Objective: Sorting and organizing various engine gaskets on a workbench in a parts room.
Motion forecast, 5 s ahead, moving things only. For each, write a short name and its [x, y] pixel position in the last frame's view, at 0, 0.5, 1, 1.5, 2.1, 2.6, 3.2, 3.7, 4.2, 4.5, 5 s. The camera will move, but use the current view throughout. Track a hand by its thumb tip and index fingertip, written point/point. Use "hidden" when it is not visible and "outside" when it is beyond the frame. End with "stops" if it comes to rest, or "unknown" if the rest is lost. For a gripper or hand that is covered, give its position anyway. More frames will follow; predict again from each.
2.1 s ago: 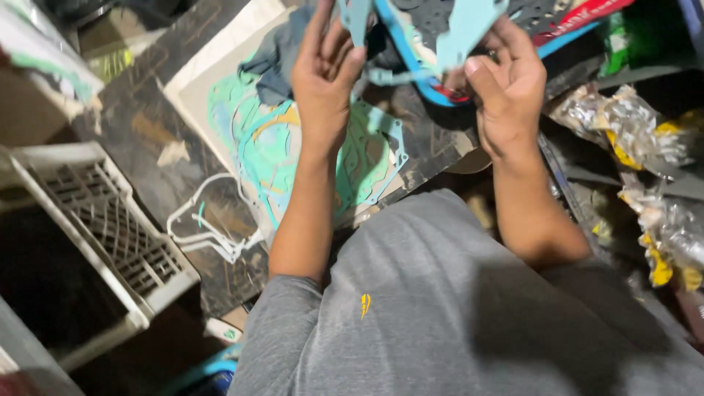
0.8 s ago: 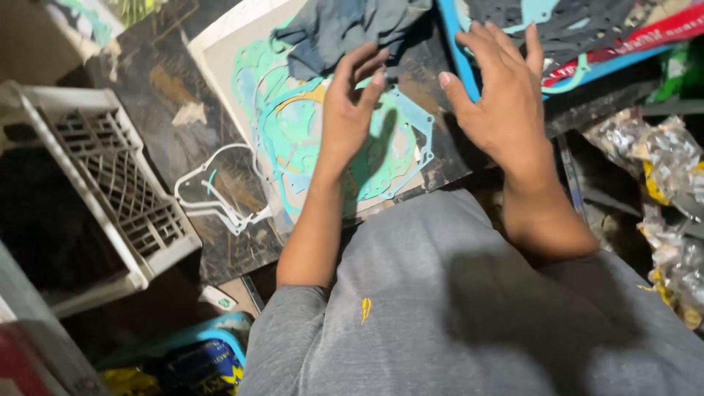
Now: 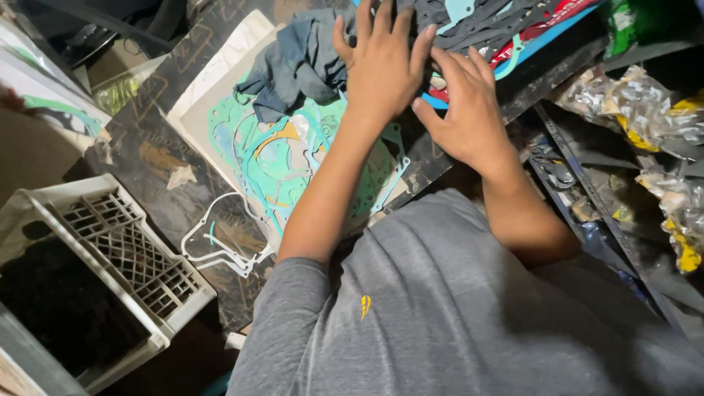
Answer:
gray-blue cloth rag: [299, 61] [299, 61] [299, 61] [299, 61] [234, 146] [257, 121] [288, 106] [212, 217] [269, 162] [256, 182] [257, 190]
large teal gasket with gray back: [288, 176] [288, 176] [288, 176] [288, 176] [270, 197] [269, 195] [231, 202] [206, 191] [207, 204] [206, 206] [236, 145]
left hand: [431, 30]/[409, 8] [418, 13]/[387, 0] [380, 63]/[367, 26] [237, 205]/[215, 199] [216, 228]/[206, 226] [217, 221]/[209, 224] [180, 232]/[179, 230] [204, 216]/[190, 201] [157, 233]/[133, 229] [151, 240]/[125, 237] [225, 216]/[238, 219]
right hand: [419, 104]/[432, 49] [410, 103]/[416, 54] [406, 105]/[406, 80] [290, 128]/[278, 81] [259, 128]/[262, 120] [292, 113]/[281, 97] [322, 71]/[290, 73] [246, 159]/[222, 172] [291, 130]/[260, 140] [270, 144]/[252, 142] [263, 143]/[262, 143]

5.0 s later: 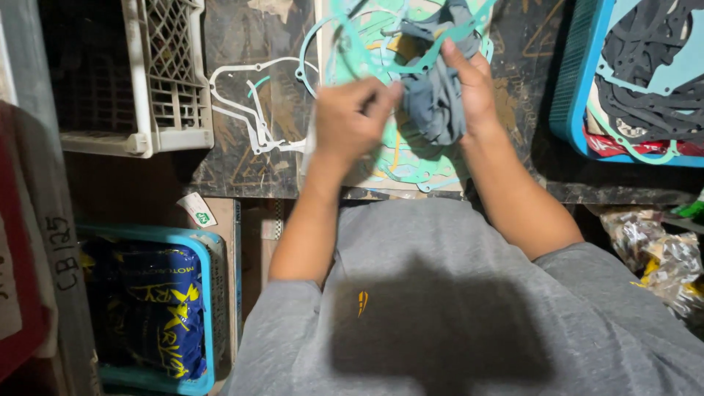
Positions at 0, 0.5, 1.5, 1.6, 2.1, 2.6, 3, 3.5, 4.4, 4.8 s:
gray-blue cloth rag: [435, 86] [435, 88] [437, 82] [419, 85] [438, 76] [431, 73] [422, 78] [437, 78] [450, 81] [459, 79]
large teal gasket with gray back: [407, 27] [373, 24] [374, 33] [383, 32] [372, 28] [400, 29] [402, 31] [413, 35] [395, 52] [402, 51]
left hand: [392, 83]/[386, 97] [379, 66]/[384, 79] [399, 77]/[405, 89] [403, 77]/[406, 83] [391, 67]/[395, 74] [412, 85]/[415, 91] [412, 88]/[412, 96] [423, 91]/[422, 101] [367, 103]/[360, 115] [368, 104]/[361, 114]
right hand: [449, 49]/[439, 48] [465, 59]/[436, 56] [475, 71]/[451, 66] [435, 88]/[425, 78] [440, 71]/[436, 52] [430, 59]/[422, 63] [431, 66]/[424, 69] [446, 62]/[442, 65] [459, 59]/[450, 66] [470, 57]/[461, 59]

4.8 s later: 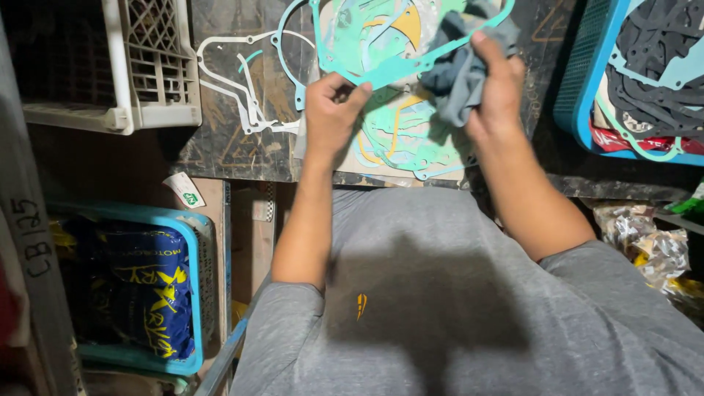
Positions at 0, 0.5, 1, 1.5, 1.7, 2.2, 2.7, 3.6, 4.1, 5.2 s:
gray-blue cloth rag: [464, 66] [458, 78] [448, 82] [439, 93] [439, 94] [440, 94] [429, 96] [460, 65] [424, 80] [406, 92]
large teal gasket with gray back: [407, 33] [398, 29] [392, 34] [384, 40] [383, 38] [379, 35] [361, 47] [343, 37] [365, 31] [374, 32]
left hand: [370, 88]/[362, 99] [349, 72]/[350, 47] [377, 86]/[376, 68] [400, 84]/[400, 69] [396, 82]/[404, 76] [386, 78]/[392, 77] [400, 80]/[403, 82] [379, 84]/[381, 88] [364, 73]/[365, 80] [379, 80]/[381, 93]
right hand: [480, 41]/[469, 44] [472, 52]/[456, 59] [462, 56]/[448, 63] [451, 65]/[442, 75] [446, 72]/[438, 76] [449, 68]/[439, 72] [434, 64]/[419, 69] [465, 41]/[451, 42] [427, 68]/[420, 80] [417, 74]/[410, 81]

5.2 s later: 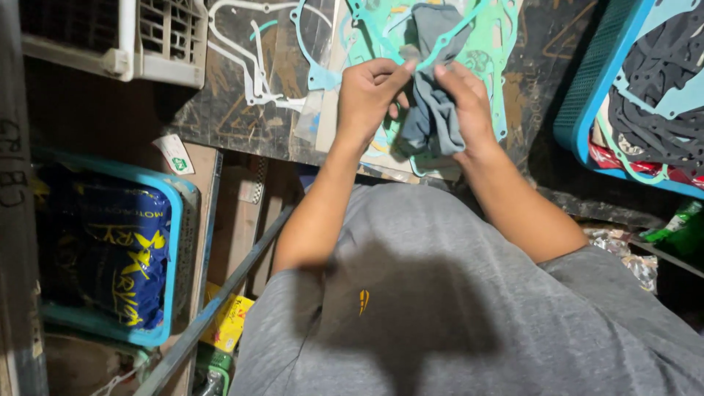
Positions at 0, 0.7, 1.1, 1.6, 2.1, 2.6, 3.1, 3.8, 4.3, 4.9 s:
gray-blue cloth rag: [433, 88] [429, 84] [437, 89] [449, 94] [446, 91] [446, 87] [447, 80] [442, 66] [442, 76] [439, 71]
large teal gasket with gray back: [412, 22] [390, 32] [406, 33] [416, 36] [425, 34] [414, 32] [408, 17] outside [415, 2] [422, 9]
left hand: [410, 71]/[409, 85] [410, 92]/[401, 100] [401, 77]/[397, 88] [402, 77]/[396, 91] [409, 77]/[408, 82] [407, 77]/[404, 88] [396, 52]/[396, 58] [376, 45]/[376, 48] [414, 61]/[409, 76] [400, 48]/[395, 59]
right hand: [447, 71]/[438, 78] [436, 71]/[437, 82] [448, 74]/[451, 83] [471, 63]/[460, 73] [461, 69]/[452, 75] [463, 66]/[453, 74] [466, 60]/[453, 62] [447, 49]/[444, 58] [453, 55]/[442, 59] [452, 49]/[443, 55]

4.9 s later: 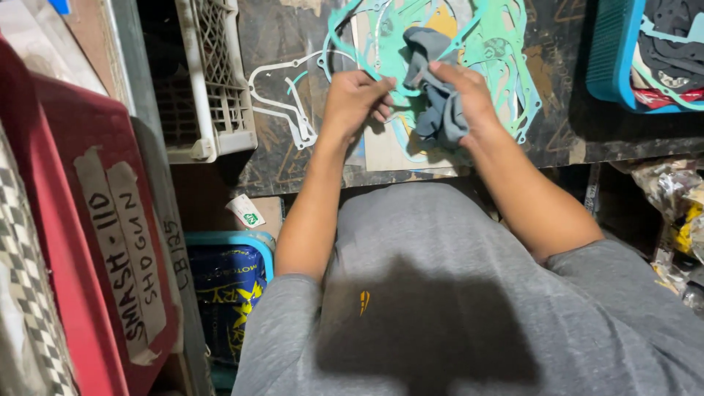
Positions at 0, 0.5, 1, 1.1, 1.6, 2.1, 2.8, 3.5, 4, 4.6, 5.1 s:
gray-blue cloth rag: [435, 86] [439, 76] [455, 65] [458, 65] [445, 86] [468, 76] [440, 92] [440, 116] stops
large teal gasket with gray back: [401, 38] [393, 41] [385, 40] [382, 37] [386, 24] [395, 39] [354, 70] [348, 77] [413, 48] [577, 57] [603, 21]
left hand: [391, 80]/[390, 89] [406, 90]/[408, 93] [394, 99]/[396, 97] [382, 93]/[382, 89] [403, 77]/[409, 78] [406, 84]/[405, 97] [326, 108]/[339, 116] [325, 106]/[337, 112] [384, 67]/[384, 53] [553, 46]/outside [629, 16]/outside
right hand: [441, 64]/[434, 70] [445, 59]/[435, 66] [467, 42]/[456, 48] [471, 38]/[456, 40] [459, 61]/[447, 68] [497, 41]/[480, 52] [440, 68]/[455, 75] [418, 78]/[419, 59] [520, 37]/outside outside outside

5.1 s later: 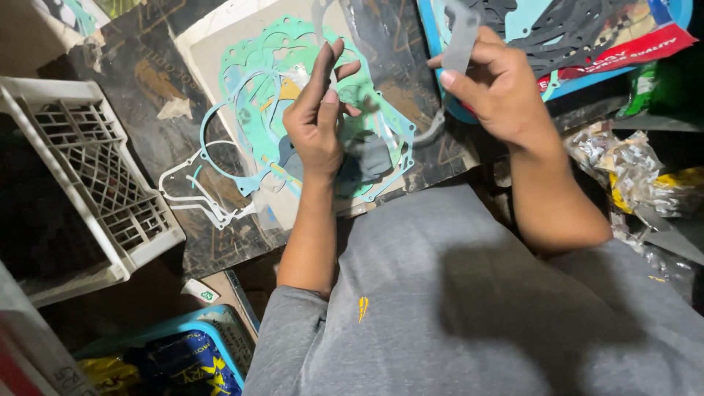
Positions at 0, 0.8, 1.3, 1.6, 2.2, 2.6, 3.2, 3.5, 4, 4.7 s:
gray-blue cloth rag: [347, 160] [347, 160] [347, 160] [347, 160] [347, 160] [347, 160] [347, 160] [347, 160] [297, 151] [348, 87]
large teal gasket with gray back: [391, 61] [478, 52] [489, 46] [493, 48] [479, 81] [495, 69] [481, 29] [481, 29] [481, 29] hidden
light blue ring-shaped gasket: [242, 141] [242, 141] [242, 141] [242, 141] [242, 141] [242, 141] [242, 141] [242, 141] [242, 141] [205, 132]
left hand: [336, 91]/[327, 49] [435, 99]/[425, 42] [454, 124]/[445, 46] [450, 132]/[453, 62] [416, 56]/[412, 52] [429, 54]/[434, 40] [436, 55]/[446, 55] [365, 83]/[377, 81] [217, 172]/[200, 162] [190, 184]/[178, 184]
right hand: [445, 82]/[435, 65] [470, 119]/[466, 113] [492, 129]/[498, 87] [506, 114]/[511, 90] [488, 126]/[478, 132] [519, 110]/[514, 100] [567, 49]/[571, 21] [441, 110]/[433, 102] [280, 178]/[250, 160] [265, 122]/[254, 95]

